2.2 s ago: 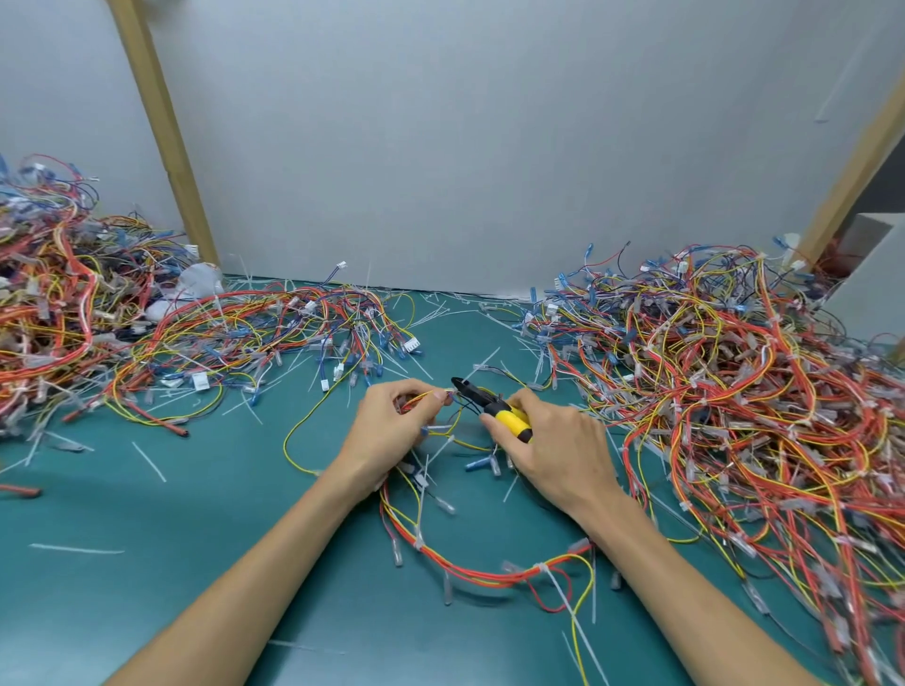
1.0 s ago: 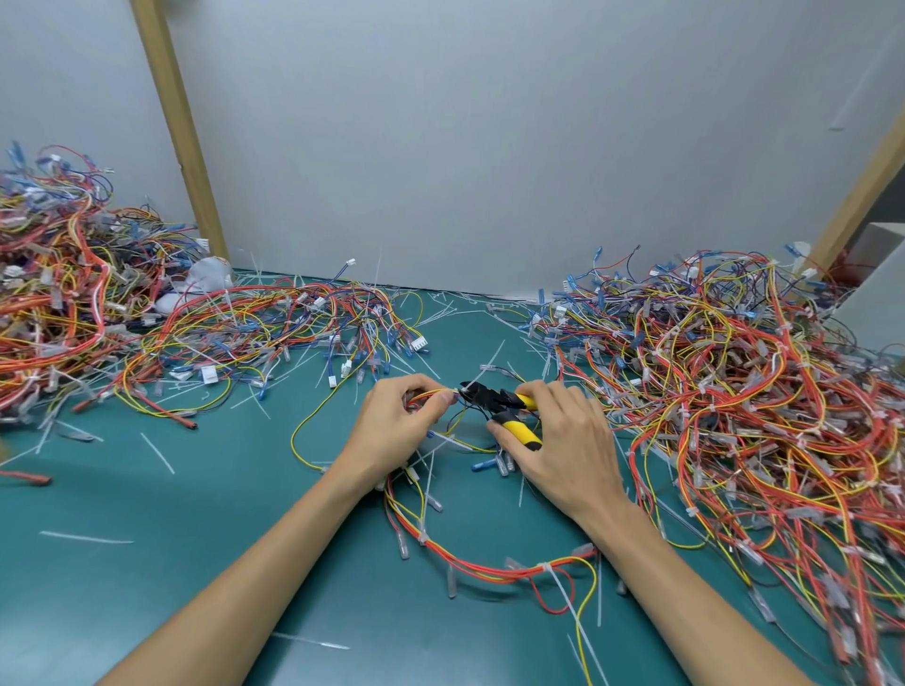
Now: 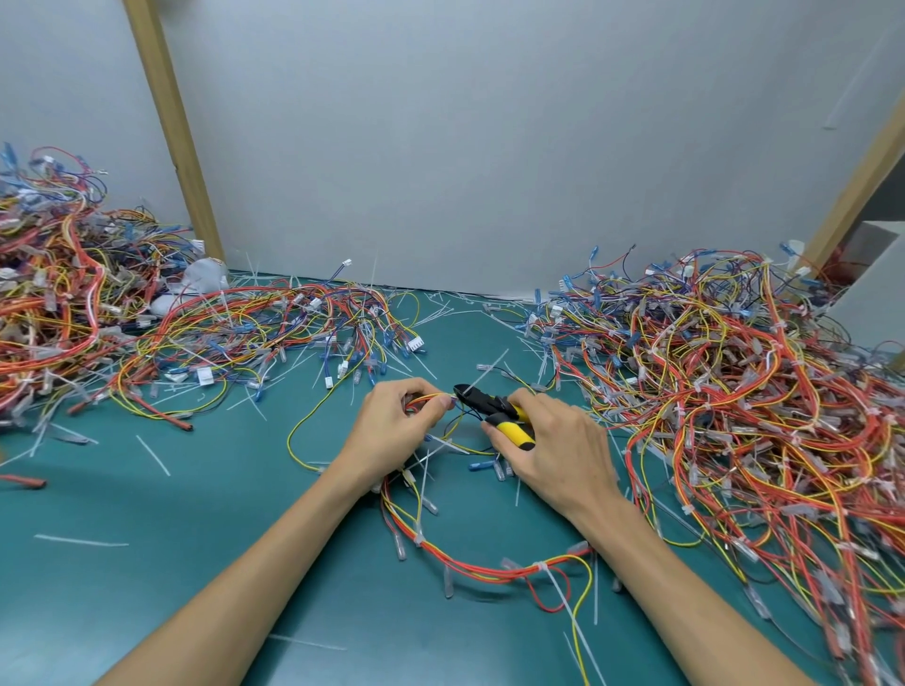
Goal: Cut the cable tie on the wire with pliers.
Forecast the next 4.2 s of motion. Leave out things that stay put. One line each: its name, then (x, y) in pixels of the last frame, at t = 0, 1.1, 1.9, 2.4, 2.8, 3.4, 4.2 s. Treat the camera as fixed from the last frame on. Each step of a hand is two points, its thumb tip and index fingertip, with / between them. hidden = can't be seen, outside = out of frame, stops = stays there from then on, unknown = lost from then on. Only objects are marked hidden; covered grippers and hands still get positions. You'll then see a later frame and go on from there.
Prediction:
red and yellow wire harness: (419, 539) (417, 549) (409, 558) (408, 570) (423, 562) stops
left hand: (447, 396)/(448, 410) (437, 375)/(461, 409) (459, 408)/(464, 412) (466, 412)/(479, 422) (462, 406)/(463, 414) stops

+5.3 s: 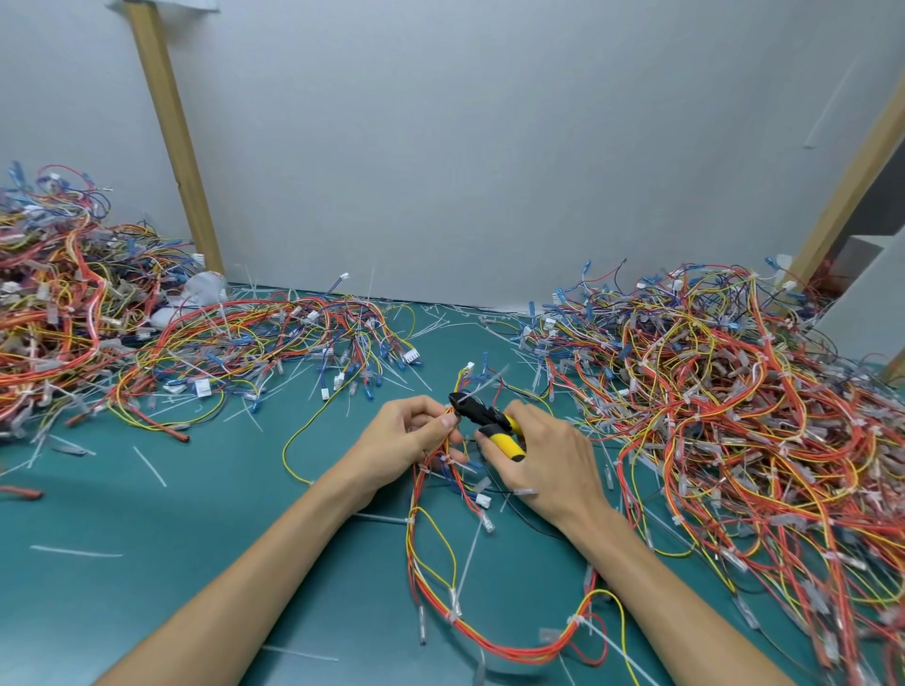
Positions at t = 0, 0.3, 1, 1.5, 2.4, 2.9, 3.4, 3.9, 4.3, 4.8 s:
right hand: (478, 437)/(511, 438) (478, 438)/(511, 439) (487, 443)/(512, 441) (498, 447)/(514, 434) (496, 445)/(512, 429) (494, 441)/(517, 425) (500, 441)/(527, 445) stops

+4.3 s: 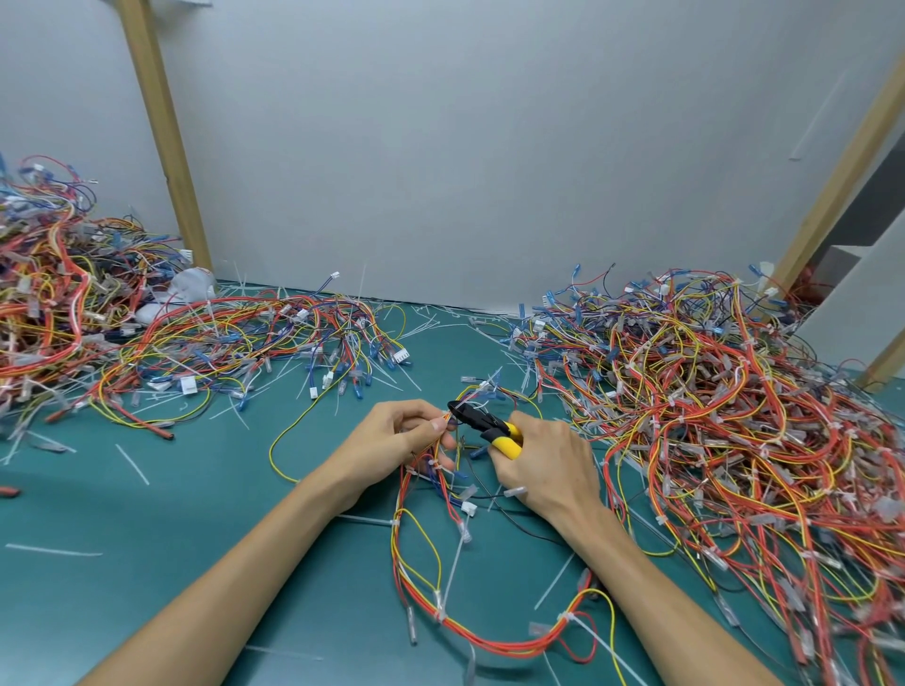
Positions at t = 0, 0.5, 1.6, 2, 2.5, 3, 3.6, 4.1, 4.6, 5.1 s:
yellow and black pliers: (495, 429) (496, 428) (555, 398) (572, 397) (571, 407) (570, 411) (577, 401) (498, 423) (513, 412) (530, 401)
red and yellow wire harness: (400, 569) (400, 567) (423, 532) (422, 547) (407, 537) (412, 546) (429, 541) (426, 545) (426, 547) (454, 535)
left hand: (445, 423)/(447, 436) (445, 421)/(450, 434) (434, 439)/(454, 382) (442, 421)/(451, 416) (421, 439)/(441, 437) (442, 440)/(430, 440) (455, 422)/(435, 429) (466, 430)/(440, 428) (455, 432)/(449, 429) (474, 433)/(454, 436)
right hand: (489, 442)/(515, 448) (491, 441)/(517, 448) (532, 391)/(534, 400) (554, 383)/(536, 416) (550, 388)/(535, 423) (549, 398)/(533, 419) (547, 396)/(545, 421) (469, 424)/(477, 427) (482, 414)/(497, 429) (496, 405)/(504, 417)

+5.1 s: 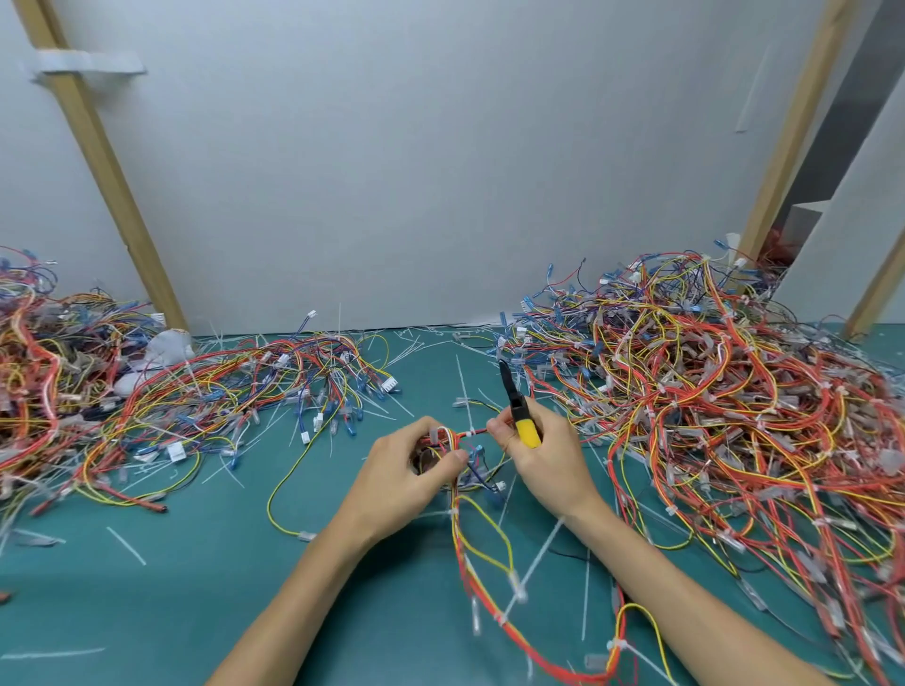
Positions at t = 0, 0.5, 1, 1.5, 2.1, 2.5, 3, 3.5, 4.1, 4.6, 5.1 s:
yellow and black pliers: (520, 412) (501, 418) (509, 398) (496, 418) (477, 437) (475, 439) stops
red and yellow wire harness: (465, 563) (454, 571) (446, 563) (443, 552) (439, 551) (437, 549) (437, 549) (435, 554) (435, 556) (434, 555) (425, 546)
left hand: (468, 455)/(450, 460) (450, 434)/(428, 463) (420, 426)/(402, 451) (416, 421)/(406, 441) (412, 423)/(411, 433) (413, 426)/(412, 432) (415, 432)/(416, 435) (417, 433)/(414, 439) (421, 437)/(420, 440) (423, 436)/(421, 440) (408, 441)/(410, 445)
right hand: (487, 421)/(498, 432) (475, 428)/(487, 443) (489, 449)/(522, 400) (492, 430)/(504, 417) (474, 451)/(487, 427) (471, 452)/(483, 426) (470, 454)/(482, 430) (467, 456)/(479, 434) (471, 456)/(485, 436) (471, 455)/(484, 441) (473, 461)/(480, 430)

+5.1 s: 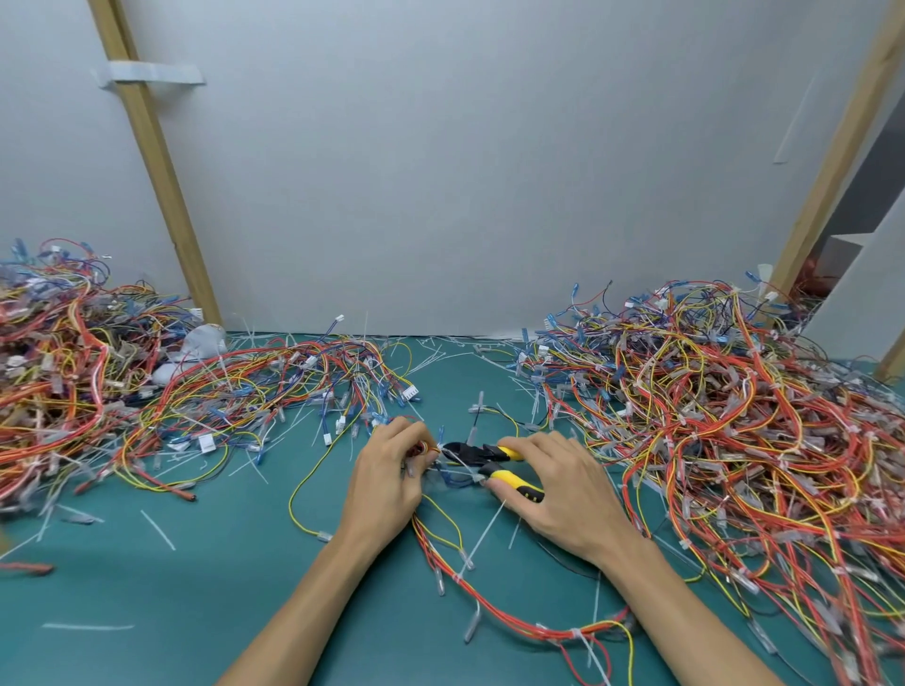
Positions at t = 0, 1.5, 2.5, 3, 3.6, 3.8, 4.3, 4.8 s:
right hand: (489, 479)/(498, 447) (498, 471)/(510, 434) (499, 477)/(516, 456) (498, 480)/(517, 462) (499, 482)/(510, 456) (490, 483)/(512, 472) (488, 474)/(502, 462) (485, 474)/(505, 463)

